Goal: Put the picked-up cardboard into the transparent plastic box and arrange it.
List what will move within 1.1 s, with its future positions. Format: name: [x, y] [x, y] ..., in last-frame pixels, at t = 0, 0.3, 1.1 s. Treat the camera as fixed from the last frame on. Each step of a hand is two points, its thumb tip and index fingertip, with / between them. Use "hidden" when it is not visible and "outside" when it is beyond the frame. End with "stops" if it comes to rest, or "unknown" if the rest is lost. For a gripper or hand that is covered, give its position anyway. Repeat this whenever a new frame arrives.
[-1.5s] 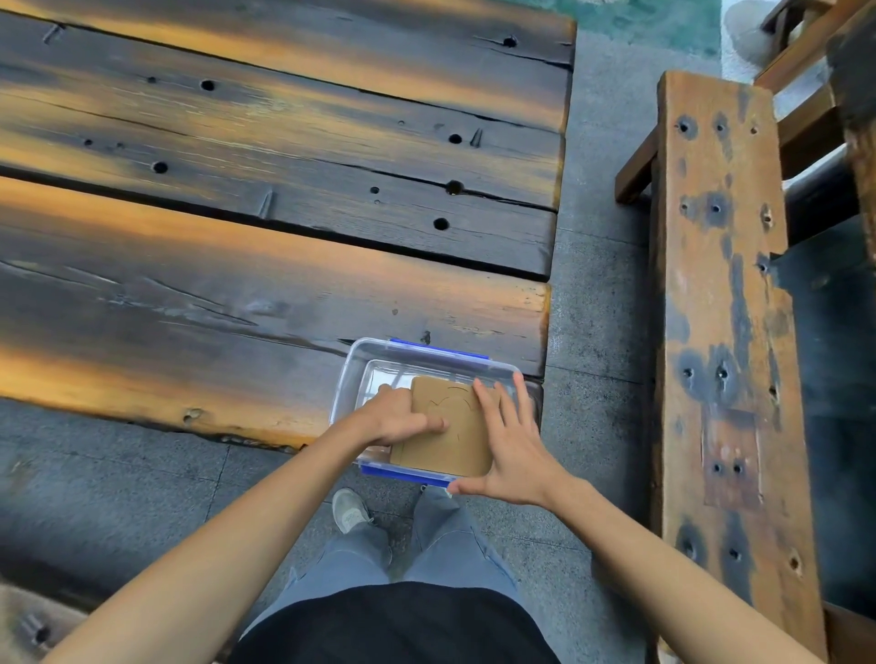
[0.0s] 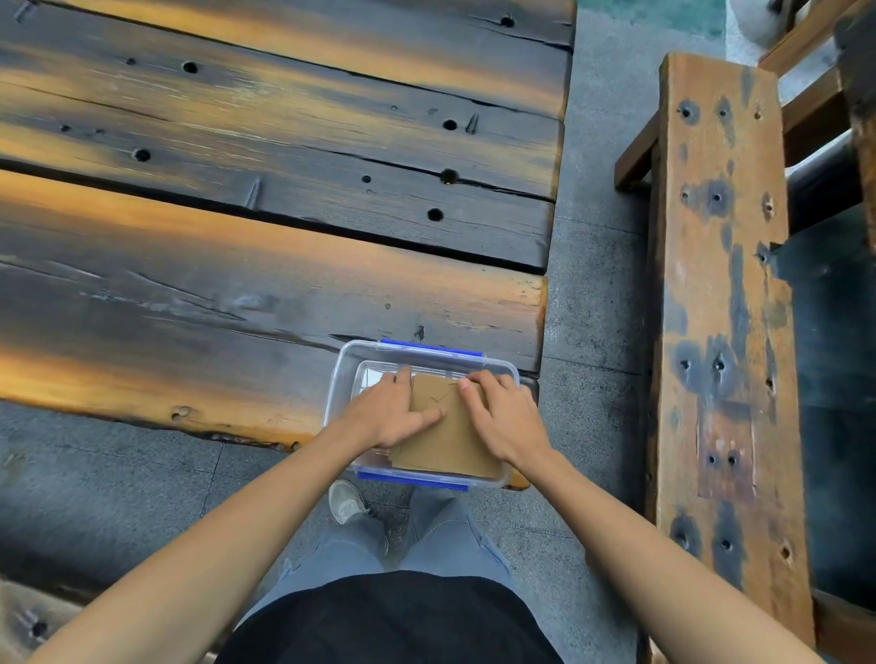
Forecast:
left hand: [444, 409]/[410, 382] [445, 405]/[423, 389] [447, 399]/[428, 378]

